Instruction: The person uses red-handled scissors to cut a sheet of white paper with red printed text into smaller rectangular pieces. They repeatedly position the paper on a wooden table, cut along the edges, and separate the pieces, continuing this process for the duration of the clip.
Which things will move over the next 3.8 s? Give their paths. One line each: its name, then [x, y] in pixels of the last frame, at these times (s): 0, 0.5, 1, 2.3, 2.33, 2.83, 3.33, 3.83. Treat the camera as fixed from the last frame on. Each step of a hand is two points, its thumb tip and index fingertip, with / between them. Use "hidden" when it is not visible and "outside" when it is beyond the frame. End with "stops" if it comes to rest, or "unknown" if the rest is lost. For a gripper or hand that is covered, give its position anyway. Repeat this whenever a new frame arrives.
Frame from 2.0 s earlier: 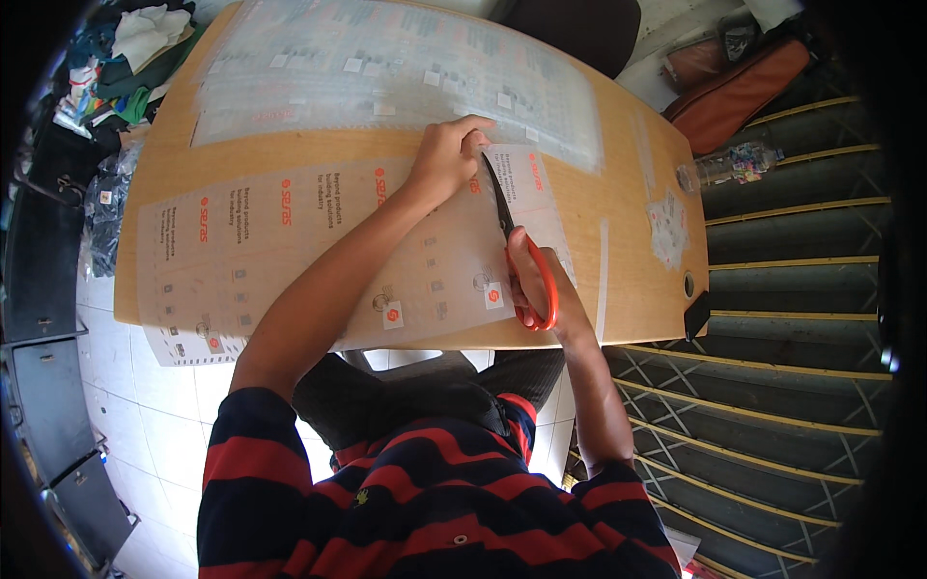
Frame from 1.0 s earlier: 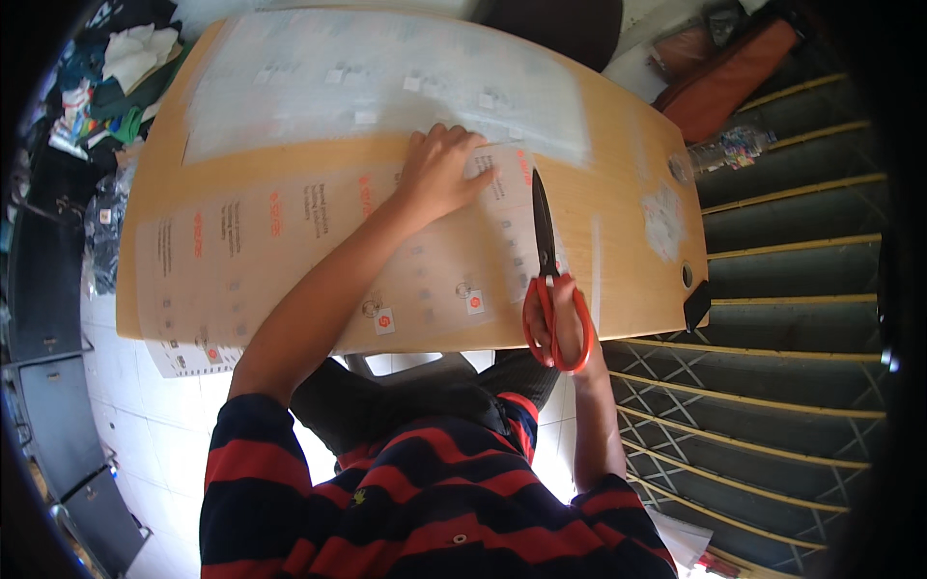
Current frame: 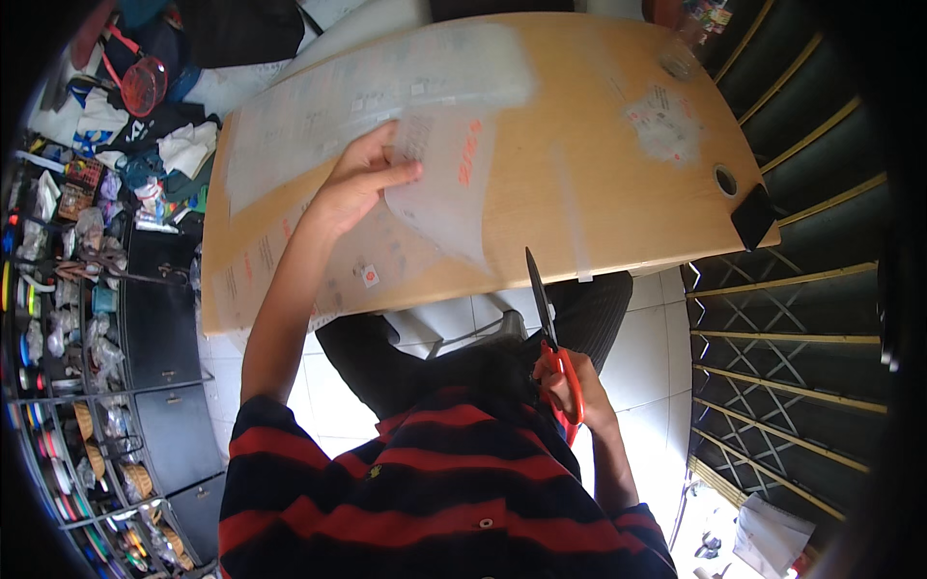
red-handled scissors: [552, 342] [521, 368] [520, 358] [515, 354] [516, 353] [522, 352] [522, 352] [512, 347]
small printed paper piece: [439, 185] [440, 265] [446, 271] stops
left hand: [422, 170]/[425, 135] [469, 212]/[463, 210] [479, 220]/[477, 214] [490, 222]/[481, 213] [490, 222]/[481, 213] [491, 221]/[485, 210] [493, 222]/[478, 214] [489, 223]/[475, 216]
right hand: [548, 376]/[543, 383] [517, 387]/[514, 391] [516, 382]/[520, 384] [502, 373]/[517, 387] [502, 373]/[517, 386] [509, 369]/[521, 386] [510, 373]/[518, 385] [500, 361]/[520, 385]

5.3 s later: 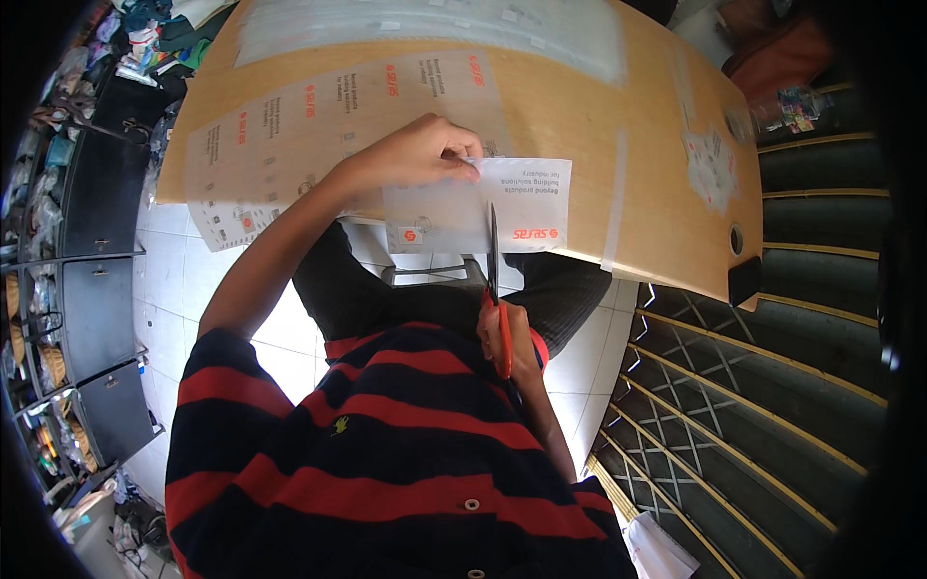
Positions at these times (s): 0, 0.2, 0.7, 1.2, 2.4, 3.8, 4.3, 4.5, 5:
red-handled scissors: [495, 294] [495, 289] [496, 290] [496, 281] [498, 269] [557, 296] [510, 346] [504, 338] [511, 330]
small printed paper piece: [478, 207] [479, 205] [477, 206] [480, 216] [473, 222] [515, 189] [555, 195] [586, 151] [726, 182]
left hand: [472, 179]/[472, 170] [473, 177]/[475, 168] [478, 176]/[476, 171] [484, 185]/[481, 180] [488, 193]/[479, 189] [536, 141]/[526, 122] [515, 223]/[534, 218] [547, 120]/[557, 112] [705, 186]/[715, 184]
right hand: [488, 304]/[488, 331] [481, 298]/[480, 324] [479, 301]/[483, 326] [489, 289]/[481, 315] [494, 276]/[483, 312] [557, 317]/[528, 334] [498, 362]/[513, 362] [494, 351]/[507, 357] [507, 334]/[511, 355]

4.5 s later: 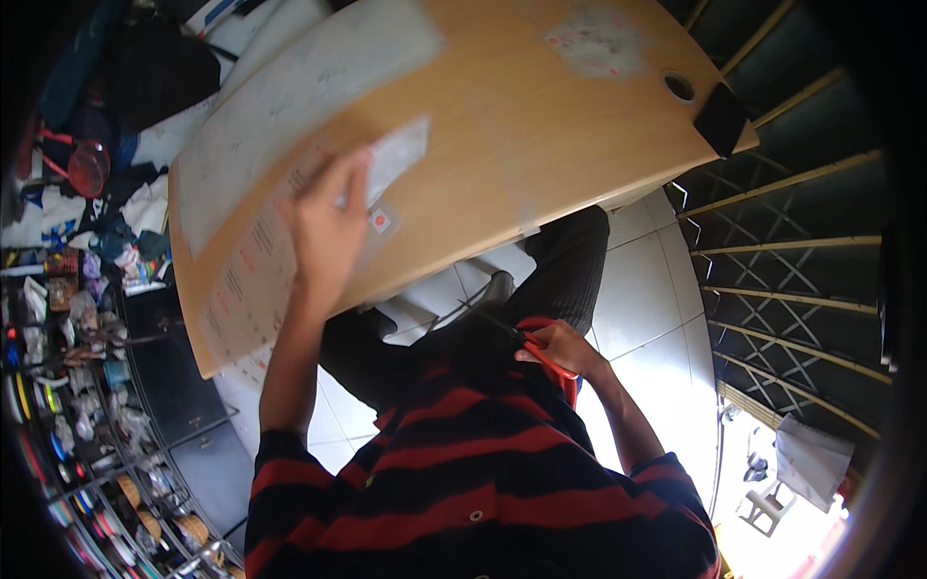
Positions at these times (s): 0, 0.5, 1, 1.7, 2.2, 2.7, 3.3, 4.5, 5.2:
red-handled scissors: [524, 339] [526, 329] [531, 323] [539, 311] [521, 337] [480, 333] [469, 331] [452, 329] [435, 315]
large translucent printed sheet: [275, 261] [275, 261] [275, 261] [293, 268] [305, 275] [314, 279] [316, 288] [323, 290] [323, 292]
small printed paper piece: [388, 171] [602, 44] [597, 39] hidden hidden hidden hidden hidden hidden
left hand: [361, 167]/[363, 153] [600, 65]/[609, 55] [507, 146]/[503, 118] [388, 273]/[346, 229] [370, 304]/[359, 269] [393, 290]/[384, 276] [398, 288]/[390, 280] [400, 290]/[394, 280] [401, 297]/[396, 290]
right hand: [517, 357]/[540, 354] [519, 336]/[543, 350] [522, 329]/[549, 348] [533, 323]/[556, 341] [520, 364]/[533, 360] [477, 357]/[502, 375] [459, 352]/[492, 377] [439, 334]/[482, 382] [424, 323]/[474, 371]

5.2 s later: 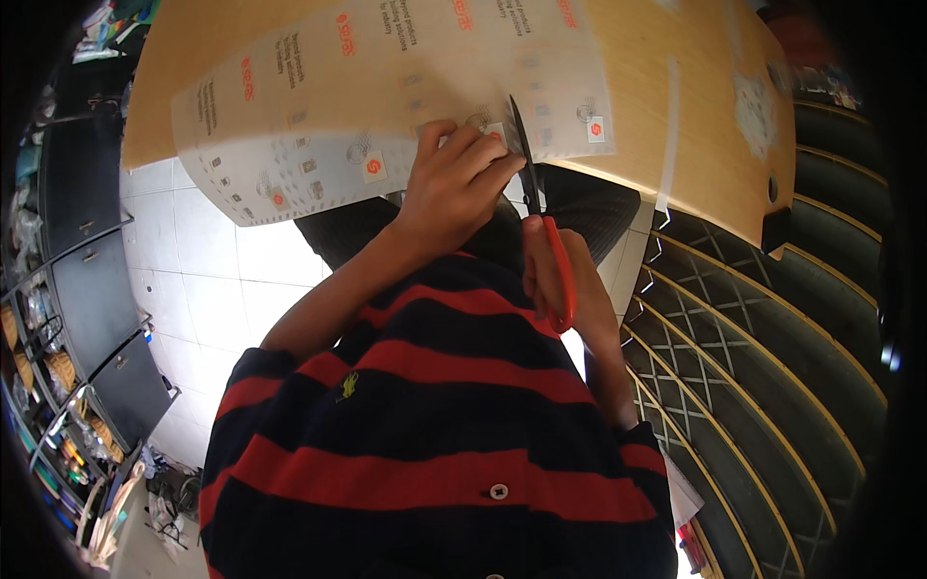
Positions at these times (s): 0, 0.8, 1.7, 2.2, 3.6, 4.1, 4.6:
red-handled scissors: [536, 211] [531, 189] [525, 169] [519, 162] [543, 139] [541, 130] [537, 117]
large translucent printed sheet: [391, 104] [397, 98] [398, 101] [403, 101] hidden [356, 133] [356, 132]
left hand: [504, 168]/[519, 161] [502, 178]/[513, 170] [499, 188]/[506, 178] [494, 186]/[501, 177] unknown
right hand: [528, 214]/[538, 289] [528, 182]/[532, 266] [531, 161]/[520, 243] [523, 156]/[513, 234] [542, 133]/[555, 214] [533, 122]/[534, 186] [530, 105]/[537, 180]

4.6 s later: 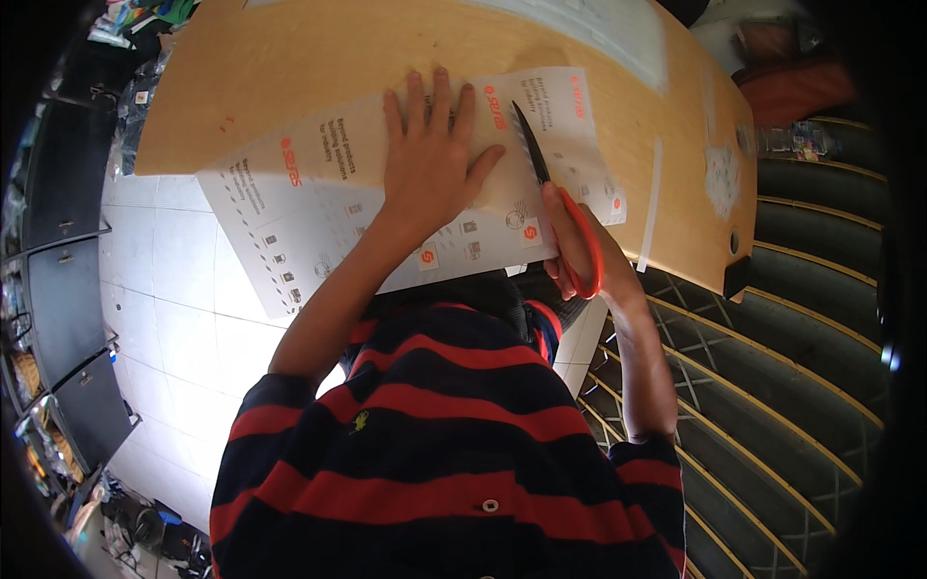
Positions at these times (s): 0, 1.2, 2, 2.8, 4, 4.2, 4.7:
red-handled scissors: [549, 191] [545, 157] [542, 138] [599, 270] [581, 296] [582, 295] [579, 288]
large translucent printed sheet: [401, 188] hidden [383, 187] [339, 72] stops
small printed paper piece: hidden [583, 126] [583, 126] [631, 119] [627, 191] [613, 192] [601, 188]
right hand: [548, 182]/[542, 245] [543, 147]/[553, 225] [532, 123]/[554, 198] [616, 290]/[550, 306] [590, 298]/[562, 342] [587, 297]/[566, 340] [583, 289]/[567, 336]

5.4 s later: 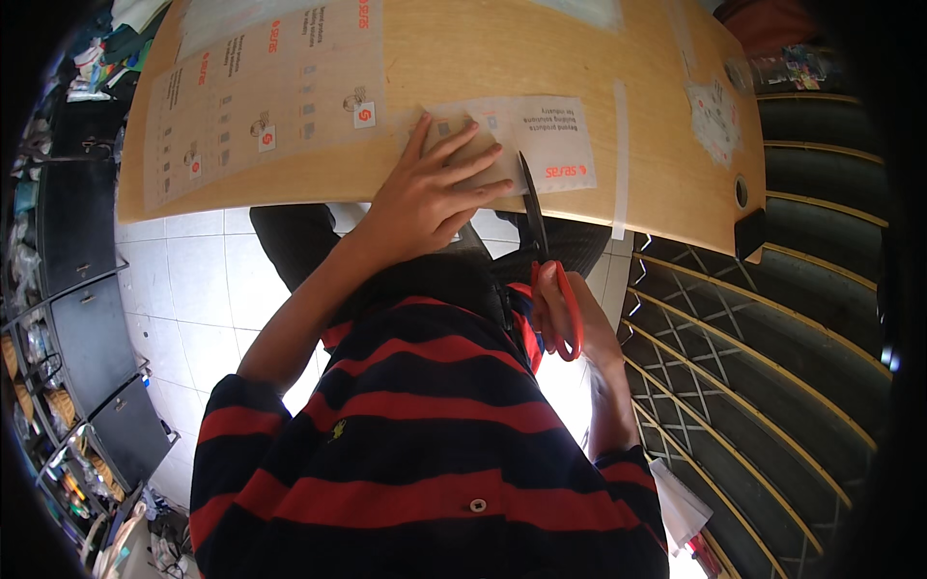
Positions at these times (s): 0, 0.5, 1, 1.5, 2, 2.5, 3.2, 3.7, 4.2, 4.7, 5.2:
red-handled scissors: [543, 258] [542, 250] [543, 240] [543, 236] [542, 221] [543, 206] [539, 191] [534, 182] [529, 168] [567, 278] [527, 291]
small printed paper piece: [500, 148] [496, 147] [492, 147] [489, 146] [486, 146] [483, 146] [488, 146] [491, 146] [506, 147] [575, 131] [649, 104]
right hand: [545, 258]/[543, 320] [541, 251]/[538, 315] [542, 242]/[547, 311] [539, 236]/[549, 307] [538, 223]/[542, 287] [538, 206]/[542, 267] [534, 188]/[539, 256] [525, 176]/[541, 257] [521, 164]/[536, 240] [585, 297]/[554, 332] [539, 287]/[531, 329]

